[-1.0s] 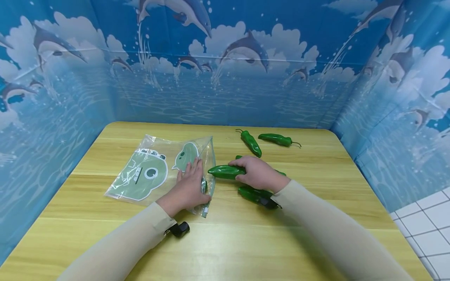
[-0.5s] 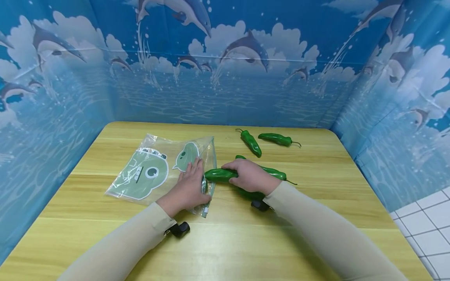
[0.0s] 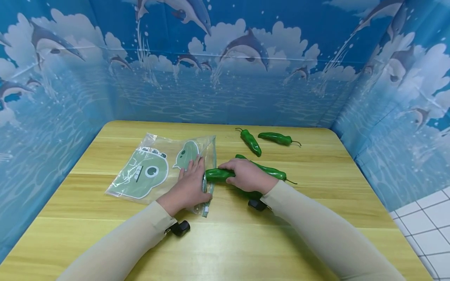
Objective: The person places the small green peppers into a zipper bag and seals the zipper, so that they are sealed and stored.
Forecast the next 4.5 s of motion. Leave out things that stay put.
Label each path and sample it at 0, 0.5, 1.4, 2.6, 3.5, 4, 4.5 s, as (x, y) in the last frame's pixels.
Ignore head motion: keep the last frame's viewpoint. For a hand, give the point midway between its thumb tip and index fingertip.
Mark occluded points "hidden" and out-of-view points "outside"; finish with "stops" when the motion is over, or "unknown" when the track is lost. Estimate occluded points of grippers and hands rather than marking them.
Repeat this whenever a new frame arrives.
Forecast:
green pepper: (221, 175) (215, 180) (206, 183) (198, 184) (188, 183) (182, 182) (179, 181)
right hand: (228, 174) (223, 178) (223, 182) (222, 182) (225, 185) (218, 186) (219, 184)

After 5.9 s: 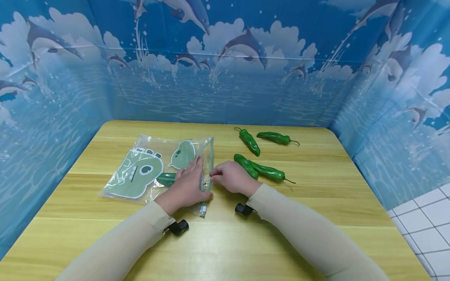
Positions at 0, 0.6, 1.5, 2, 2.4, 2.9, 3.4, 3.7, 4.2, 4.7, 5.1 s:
slender green pepper: (268, 172) (268, 171) (268, 171) (268, 169) (268, 169) (267, 168) (267, 169) (267, 169) (267, 167) (263, 156) (253, 152)
right hand: (217, 178) (256, 162) (275, 173) (275, 172) (275, 171) (274, 171) (274, 171) (274, 170) (275, 168) (272, 158) (263, 154)

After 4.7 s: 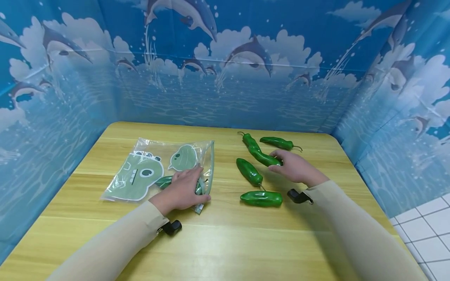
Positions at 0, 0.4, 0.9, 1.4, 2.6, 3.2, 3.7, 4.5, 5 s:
slender green pepper: (267, 160) (257, 156) (239, 159) (229, 164) (219, 171) (211, 175) (208, 176) stops
right hand: (276, 163) (267, 158) (250, 161) (241, 164) (233, 172) (224, 174) (221, 174) (217, 175) (231, 182)

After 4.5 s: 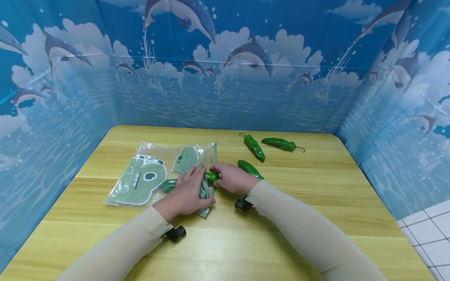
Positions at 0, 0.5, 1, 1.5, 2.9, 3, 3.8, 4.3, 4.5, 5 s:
slender green pepper: (206, 177) (206, 178) (198, 177) (198, 177) (194, 180) (194, 180) hidden hidden hidden hidden
right hand: (218, 177) (232, 184) (223, 182) (226, 181) (217, 179) (216, 179) (225, 161) (233, 152) (236, 152) (249, 156)

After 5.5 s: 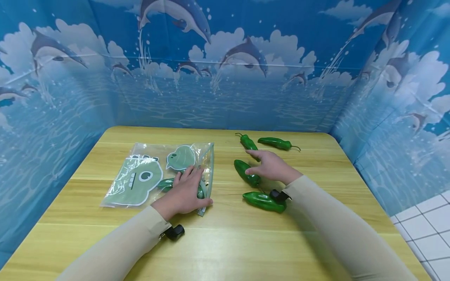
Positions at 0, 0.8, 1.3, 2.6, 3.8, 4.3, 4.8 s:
plump green pepper: (247, 173) (246, 173) (245, 173) hidden (214, 173) (205, 171) (200, 169)
right hand: (252, 160) (255, 169) (254, 173) unknown

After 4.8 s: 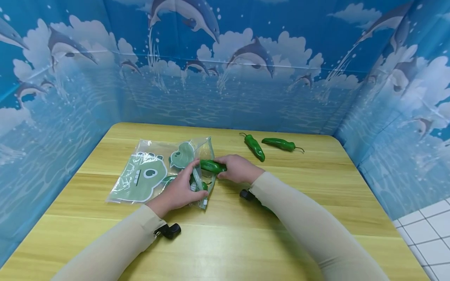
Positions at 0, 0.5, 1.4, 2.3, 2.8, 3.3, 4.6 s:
plump green pepper: (209, 165) (205, 164) (201, 164) (196, 163) (193, 163) (189, 163) (183, 164)
right hand: (221, 168) (219, 166) (218, 165) (218, 164) (220, 166) (215, 165) (210, 164)

